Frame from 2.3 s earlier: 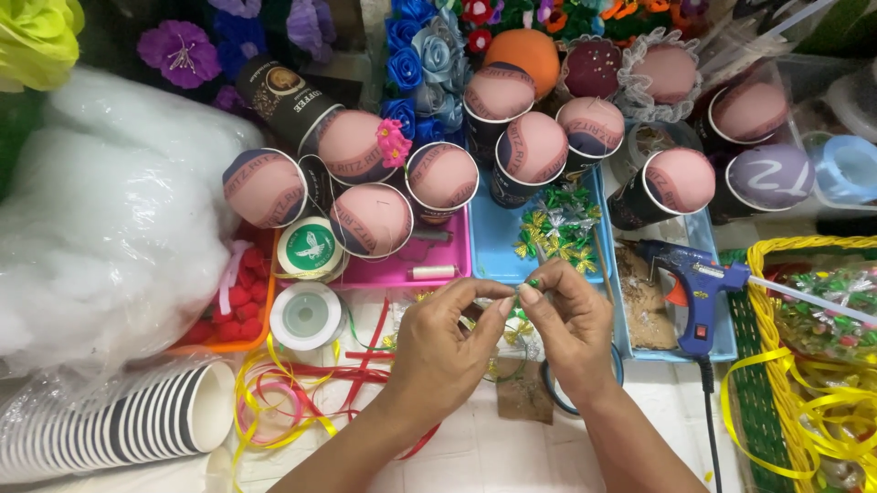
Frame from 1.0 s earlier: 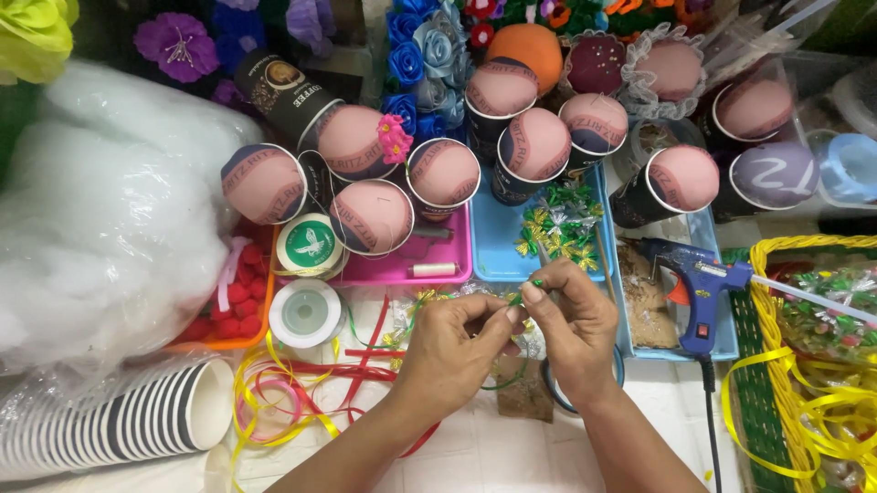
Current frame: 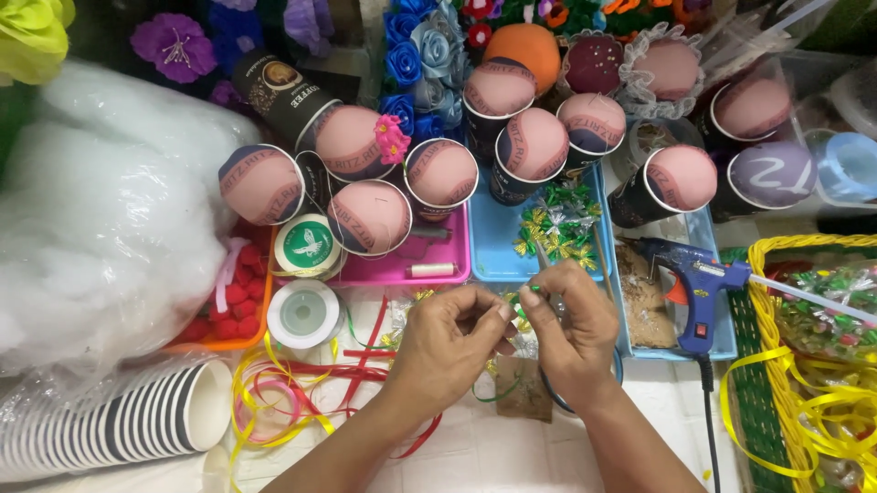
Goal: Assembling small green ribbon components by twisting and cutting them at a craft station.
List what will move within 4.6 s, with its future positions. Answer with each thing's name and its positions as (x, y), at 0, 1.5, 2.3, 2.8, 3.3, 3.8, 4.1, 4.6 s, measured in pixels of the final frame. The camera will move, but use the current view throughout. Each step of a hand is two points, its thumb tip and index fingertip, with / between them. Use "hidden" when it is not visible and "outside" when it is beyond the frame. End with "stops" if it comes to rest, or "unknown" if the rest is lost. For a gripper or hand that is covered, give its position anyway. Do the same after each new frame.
small green ribbon bow: (530, 292) (492, 295) (467, 289) (475, 300) (485, 309) (489, 330) (496, 329) (494, 323)
left hand: (507, 308)/(513, 318) (489, 290)/(508, 297) (468, 302)/(484, 280) (471, 308)/(486, 290) (478, 316)/(489, 287) (490, 329)/(504, 305) (497, 325)/(516, 307) (492, 329)/(503, 330)
right hand: (526, 290)/(530, 299) (513, 306)/(494, 295) (478, 320)/(473, 293) (485, 321)/(479, 304) (511, 318)/(494, 282) (497, 308)/(492, 304) (508, 311)/(506, 316) (508, 308)/(508, 319)

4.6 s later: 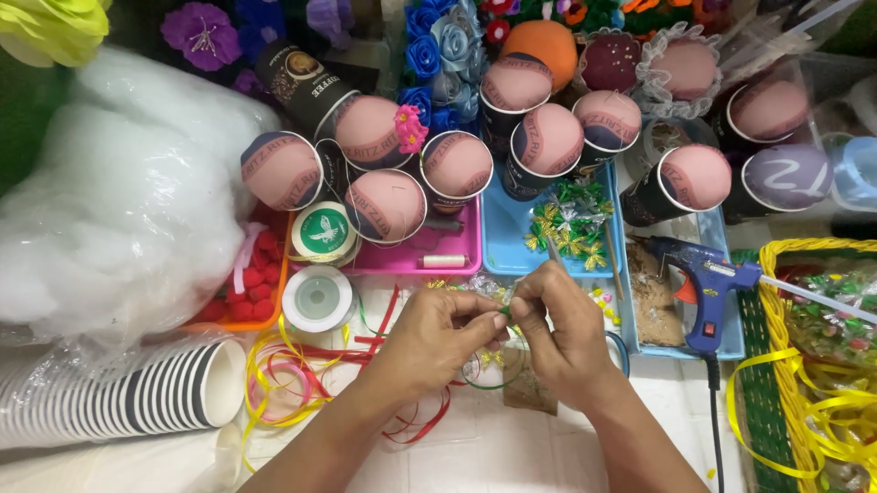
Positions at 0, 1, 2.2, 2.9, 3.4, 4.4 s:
small green ribbon bow: (506, 312) (520, 290) (478, 298) (482, 284) (494, 294) (511, 294)
left hand: (503, 318)/(513, 320) (508, 310)/(512, 293) (480, 291)/(500, 280) (479, 296)/(489, 272) (488, 310)/(491, 257) (507, 309)/(511, 310)
right hand: (520, 297)/(520, 308) (518, 285)/(503, 285) (480, 315)/(471, 268) (540, 301)/(495, 249) (500, 299)/(481, 287) (513, 291)/(507, 294)

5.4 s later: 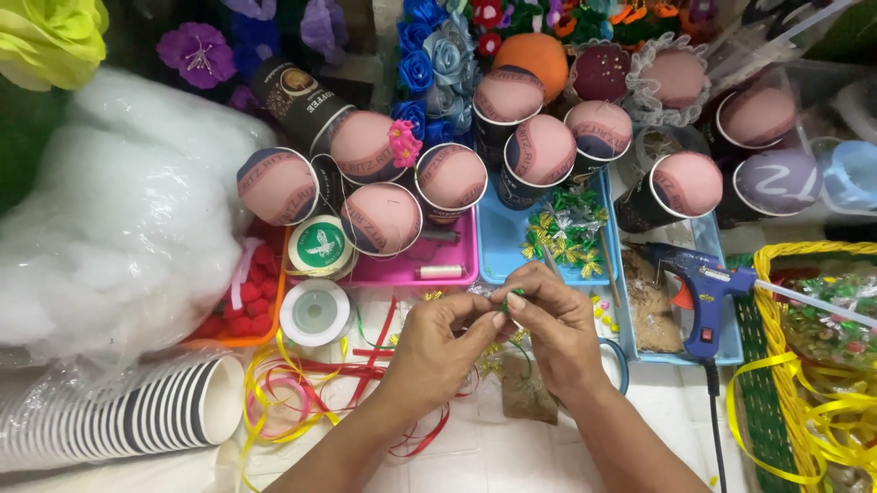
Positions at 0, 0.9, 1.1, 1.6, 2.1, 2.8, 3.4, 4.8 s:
small green ribbon bow: (510, 300) (503, 301) (505, 302) (506, 304) (512, 311) (497, 314) (502, 312) (491, 302)
left hand: (503, 317)/(508, 329) (502, 310)/(509, 328) (502, 314)/(508, 322) (503, 315)/(507, 327) (507, 327)/(517, 332) (496, 318)/(504, 336) (495, 310)/(519, 327) (486, 301)/(506, 318)
right hand: (508, 302)/(494, 299) (507, 304)/(502, 304) (512, 305)/(502, 304) (507, 309)/(494, 304) (511, 310)/(507, 316) (508, 315)/(506, 310) (507, 324)/(502, 316) (509, 319)/(491, 306)

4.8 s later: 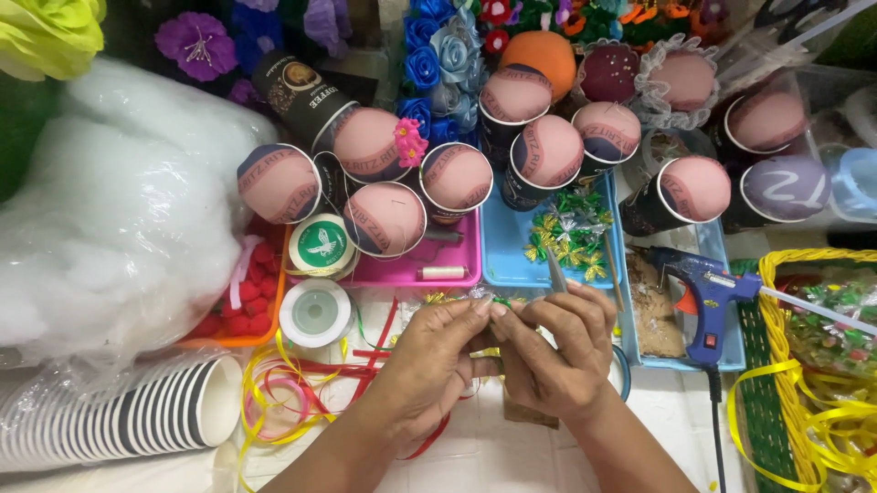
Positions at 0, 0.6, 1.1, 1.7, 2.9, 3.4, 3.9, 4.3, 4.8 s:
small green ribbon bow: (495, 304) (486, 290) (503, 326) (498, 334) (505, 332) (498, 322) (504, 345) (553, 282) (529, 352)
left hand: (489, 303)/(509, 321) (486, 311)/(513, 299) (494, 335)/(510, 339) (502, 346)/(520, 337) (504, 336)/(506, 352) (493, 332)/(499, 346) (499, 351)/(498, 363) (523, 355)/(537, 331) (542, 369)/(551, 344)
right hand: (513, 322)/(495, 309) (518, 383)/(490, 297) (512, 329)/(497, 302) (515, 331)/(511, 323) (509, 318)/(514, 328) (527, 305)/(512, 325) (510, 333)/(527, 351) (552, 291)/(556, 316) (549, 354)/(539, 368)

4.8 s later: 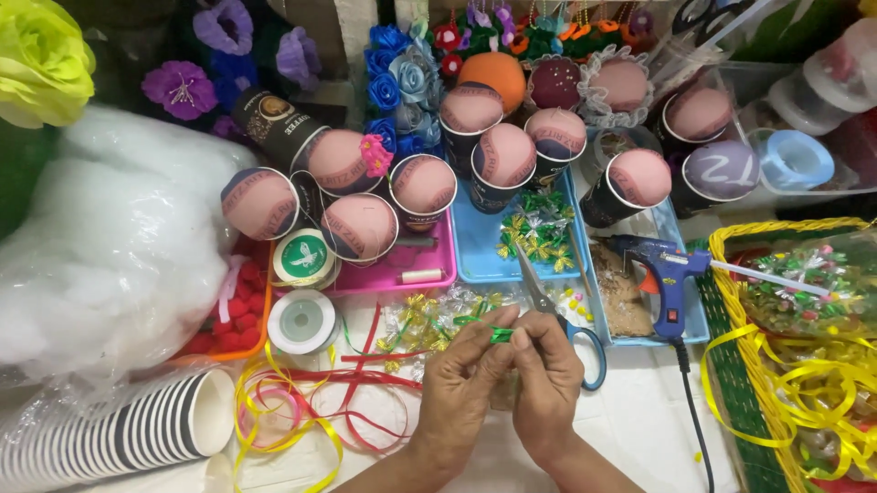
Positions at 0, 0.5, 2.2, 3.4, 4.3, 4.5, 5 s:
small green ribbon bow: (502, 336) (478, 333) (475, 322) (479, 330) (473, 301) (479, 303) (480, 306)
blue-handled scissors: (551, 314) (551, 314) hidden (532, 404) (567, 311) (560, 307) (556, 291)
thin green ribbon offcut: hidden hidden (461, 293) (462, 298) (487, 274) (484, 274) (472, 271)
left hand: (513, 348)/(521, 326) (484, 338)/(499, 333) (472, 337)/(458, 357) (480, 345)/(470, 361) (477, 307)/(496, 310) (485, 309)/(501, 309) (483, 313)/(498, 308)
right hand: (519, 335)/(513, 350) (496, 352)/(483, 352) unknown

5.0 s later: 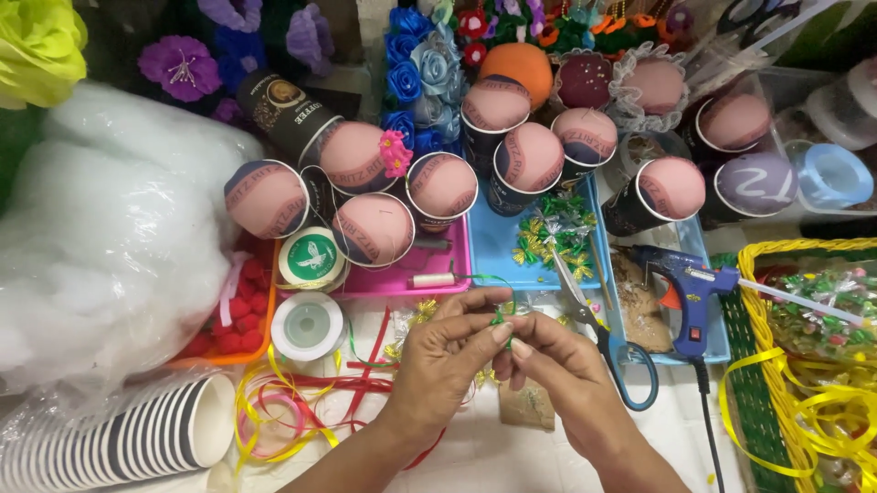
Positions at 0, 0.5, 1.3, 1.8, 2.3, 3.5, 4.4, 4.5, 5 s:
small green ribbon bow: (500, 319) (497, 319) (482, 333) (483, 343) (486, 327) (428, 266) (445, 267) (444, 267) (503, 231)
left hand: (506, 330)/(521, 324) (509, 337)/(513, 293) (473, 341)/(479, 336) (476, 348)/(466, 358) (470, 332)/(483, 327) (411, 277)/(430, 271) (427, 277)/(440, 279) (426, 277)/(439, 281) (485, 245)/(499, 247)
right hand: (517, 346)/(496, 337) (513, 325)/(522, 341) (504, 343)/(509, 349) (509, 350)/(509, 356) (511, 330)/(514, 336) (444, 274)/(459, 266) (491, 222)/(484, 226) (507, 210)/(499, 210) (519, 219)/(513, 225)

